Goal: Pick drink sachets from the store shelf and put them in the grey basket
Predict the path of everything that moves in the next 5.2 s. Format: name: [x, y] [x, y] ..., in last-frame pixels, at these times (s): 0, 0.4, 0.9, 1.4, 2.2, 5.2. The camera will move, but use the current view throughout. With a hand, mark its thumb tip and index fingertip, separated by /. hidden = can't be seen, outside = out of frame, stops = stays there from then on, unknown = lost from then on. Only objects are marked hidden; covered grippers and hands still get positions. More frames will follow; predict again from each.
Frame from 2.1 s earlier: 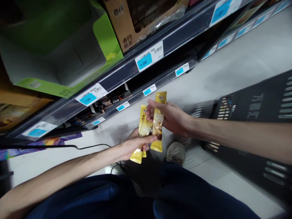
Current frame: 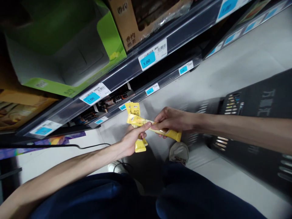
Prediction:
yellow drink sachet: [155, 128] [149, 123] [149, 125] [160, 119] [160, 103] hidden
yellow drink sachet: [138, 128] [136, 127] [139, 129] [144, 130] [152, 121] hidden
yellow drink sachet: [132, 123] [131, 122] [133, 118] [140, 121] [139, 122] hidden
left hand: [152, 122]/[147, 127] [147, 119]/[141, 125] [152, 124]/[148, 127] [146, 119]/[152, 125] [144, 116]/[153, 114] unknown
right hand: [149, 131]/[164, 132] [154, 134]/[160, 134] [152, 129]/[159, 133] [157, 126]/[159, 126] [151, 115]/[155, 114] unknown

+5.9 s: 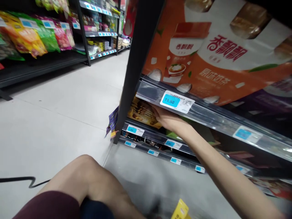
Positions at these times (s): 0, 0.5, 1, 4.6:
yellow drink sachet: hidden [161, 211] [172, 199] hidden
yellow drink sachet: hidden [152, 202] [160, 199] [152, 206]

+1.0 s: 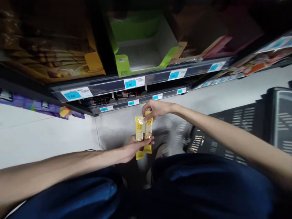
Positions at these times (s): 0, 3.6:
yellow drink sachet: [139, 137] [136, 145]
left hand: [152, 139]/[153, 137] [140, 137]/[145, 143]
right hand: [145, 123]/[145, 119] [55, 100]/[33, 89]

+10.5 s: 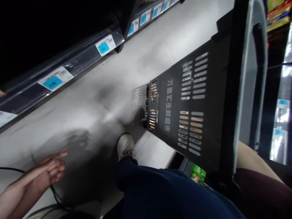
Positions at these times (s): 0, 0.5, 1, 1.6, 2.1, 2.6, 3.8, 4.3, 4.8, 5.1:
beige drink sachet: hidden hidden [60, 210] outside outside outside outside outside outside outside
beige drink sachet: hidden hidden hidden hidden [29, 179] [21, 198] outside outside outside outside

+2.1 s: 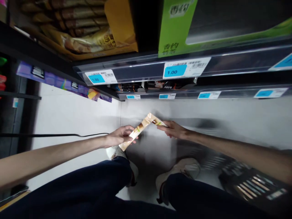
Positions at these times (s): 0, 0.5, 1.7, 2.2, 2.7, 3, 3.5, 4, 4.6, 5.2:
beige drink sachet: [136, 133] [145, 145] [159, 142] [160, 137] [161, 128] [160, 128] [155, 121] [157, 120] [158, 122] [159, 119]
beige drink sachet: [160, 123] [164, 129] [171, 133] [176, 125] [181, 115] [181, 118] [177, 121] [179, 119] [180, 119] [177, 117]
left hand: [138, 139]/[138, 133] [135, 142]/[143, 141] [161, 136]/[157, 126] [166, 132]/[154, 123] [163, 134]/[161, 126] [162, 123]/[156, 120] [158, 119]/[152, 115] [163, 133]/[157, 124] [163, 132]/[157, 124] [163, 138]/[157, 128]
right hand: [157, 127]/[159, 129] [155, 135]/[153, 138] [157, 142]/[157, 142] [161, 126]/[159, 130] [163, 114]/[161, 117] [162, 115]/[160, 117] [157, 124]/[157, 119] [159, 123]/[160, 119] [161, 119]/[159, 119] [157, 125]/[158, 120]

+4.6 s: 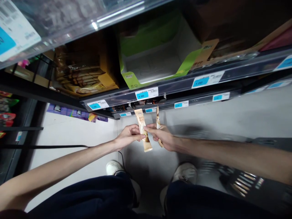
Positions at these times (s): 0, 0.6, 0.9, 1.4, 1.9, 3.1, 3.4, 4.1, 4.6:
beige drink sachet: [143, 130] [143, 128] [138, 126] [149, 115] [144, 108] outside outside [148, 124] [147, 115]
beige drink sachet: [159, 126] [155, 124] [160, 119] [170, 109] [194, 77] hidden hidden hidden hidden
left hand: [146, 137]/[143, 133] [147, 142]/[143, 136] [146, 138]/[144, 134] [144, 127]/[145, 123] [134, 118]/[135, 112] [140, 119]/[144, 123] [142, 121]/[146, 125] [151, 142]/[149, 128] [134, 114]/[134, 112]

